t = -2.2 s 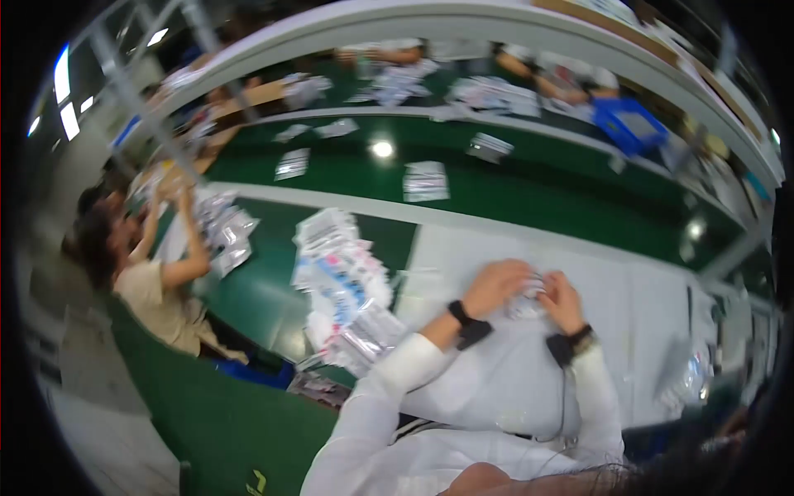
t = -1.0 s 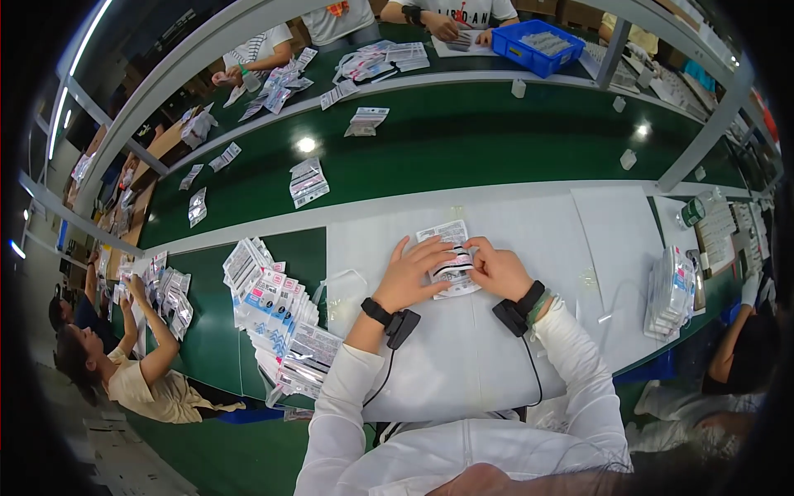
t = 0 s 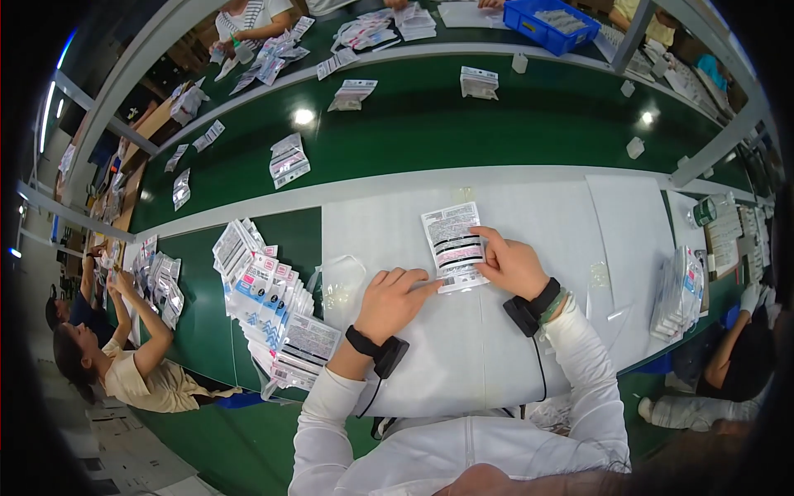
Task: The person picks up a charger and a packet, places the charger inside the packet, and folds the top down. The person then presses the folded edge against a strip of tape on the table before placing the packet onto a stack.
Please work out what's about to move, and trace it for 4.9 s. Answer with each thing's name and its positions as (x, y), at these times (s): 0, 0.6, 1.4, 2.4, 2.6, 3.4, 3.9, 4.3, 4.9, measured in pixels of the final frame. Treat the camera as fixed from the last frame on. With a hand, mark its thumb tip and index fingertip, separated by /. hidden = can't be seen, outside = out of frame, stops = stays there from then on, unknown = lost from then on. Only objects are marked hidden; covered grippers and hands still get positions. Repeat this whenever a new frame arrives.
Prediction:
silver printed foil packet: (455, 248) (474, 246) (452, 251) (464, 247) stops
left hand: (420, 294)/(440, 281) (457, 256)/(475, 235) (436, 244)/(442, 234) (437, 268)/(438, 254) (442, 253)/(435, 249) (421, 276)/(441, 264) (412, 276)/(437, 266) (415, 280)/(443, 268) (416, 282)/(441, 274)
right hand: (480, 267)/(475, 230) (486, 258)/(480, 224) (464, 261)/(452, 231) (495, 278)/(481, 255) (490, 281)/(478, 256) (487, 284)/(473, 261) (495, 265)/(481, 251) (496, 259)/(483, 249) (446, 287)/(450, 281)

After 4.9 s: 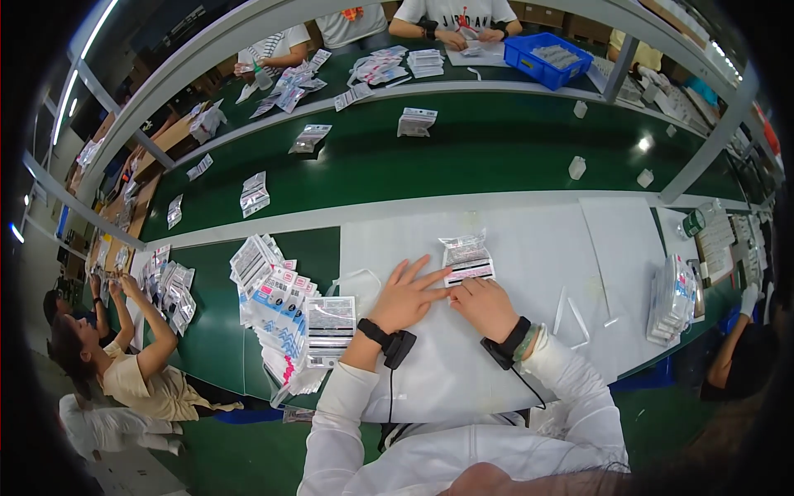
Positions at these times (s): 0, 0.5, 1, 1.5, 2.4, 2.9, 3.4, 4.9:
silver printed foil packet: (468, 264) (465, 264) (462, 268) (469, 268) (462, 262) (407, 164) (401, 163) (401, 163)
silver printed foil packet: (330, 331) (330, 331) (330, 331) (330, 331) (330, 331) (337, 332) (450, 282) (474, 272)
right hand: (453, 303)/(456, 297) (452, 303)/(455, 297) (583, 286)/(584, 283) (501, 275)/(482, 262) (495, 256)/(483, 235) (458, 204)/(456, 166) (465, 288)/(455, 277) (478, 307)/(458, 246)

